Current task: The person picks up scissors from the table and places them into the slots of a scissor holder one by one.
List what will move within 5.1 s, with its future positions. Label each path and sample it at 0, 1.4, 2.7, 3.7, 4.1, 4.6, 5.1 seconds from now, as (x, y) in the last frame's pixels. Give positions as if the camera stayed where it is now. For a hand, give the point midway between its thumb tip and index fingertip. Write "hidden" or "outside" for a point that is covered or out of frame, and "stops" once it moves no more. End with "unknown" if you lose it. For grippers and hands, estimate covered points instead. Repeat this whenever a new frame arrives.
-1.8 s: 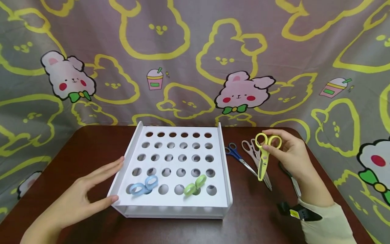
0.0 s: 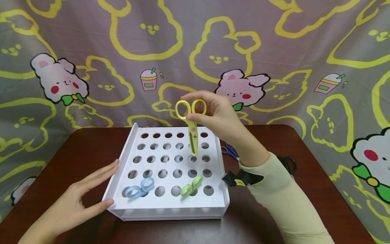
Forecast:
yellow scissors: (192, 123) (146, 151) (146, 169) (146, 173) stops
right hand: (183, 109) (138, 143) (140, 169) (139, 162) (155, 148) (198, 139) (231, 143)

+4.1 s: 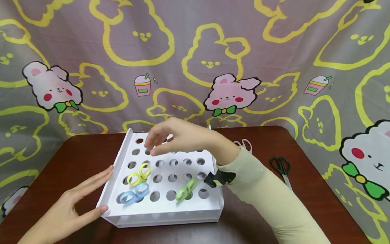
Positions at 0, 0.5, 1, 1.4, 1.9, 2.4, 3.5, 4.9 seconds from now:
black-handled scissors: (285, 176) (285, 176) (285, 176) (285, 176) (285, 176) (285, 176) (282, 176) (276, 173)
right hand: (149, 152) (191, 142) (224, 145) (251, 150) (269, 155) (272, 160) (273, 165) (270, 158)

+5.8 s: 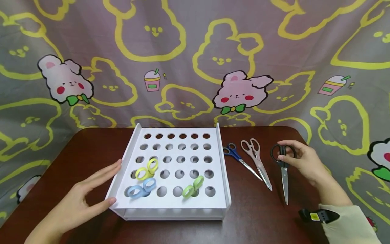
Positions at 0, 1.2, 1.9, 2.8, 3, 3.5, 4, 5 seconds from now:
black-handled scissors: (284, 168) (268, 154) (254, 142) (219, 141) (212, 143) (203, 148) (199, 158) (195, 170)
right hand: (278, 150) (267, 137) (262, 121) (225, 124) (218, 126) (204, 131) (199, 144) (190, 161)

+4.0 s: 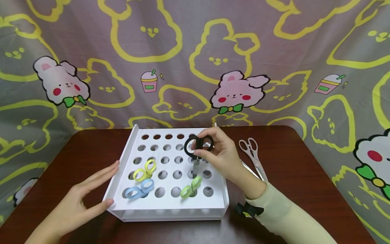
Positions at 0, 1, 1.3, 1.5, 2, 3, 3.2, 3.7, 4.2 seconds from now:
black-handled scissors: (197, 158) (193, 171) stops
right hand: (196, 145) (188, 162) (188, 163) (188, 163) (188, 162) (234, 138) (233, 141) (231, 148) (229, 150)

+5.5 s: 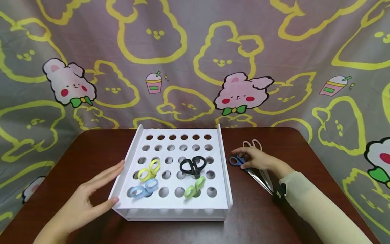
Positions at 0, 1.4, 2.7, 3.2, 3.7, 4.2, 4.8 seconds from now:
dark blue-handled scissors: (249, 171) (252, 172) (258, 168) (256, 164) (251, 157) (245, 144) (235, 129)
right hand: (236, 161) (241, 161) (251, 155) (253, 149) (252, 142) (250, 128) (243, 112)

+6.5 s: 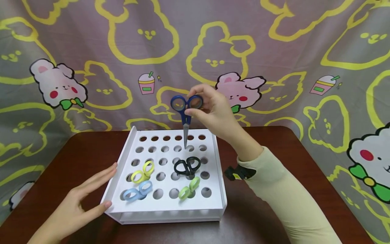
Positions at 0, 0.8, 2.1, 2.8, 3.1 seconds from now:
dark blue-handled scissors: (186, 124) (161, 130) (148, 149) (147, 157) (148, 159)
right hand: (188, 105) (159, 112) (142, 136) (143, 147) (146, 151)

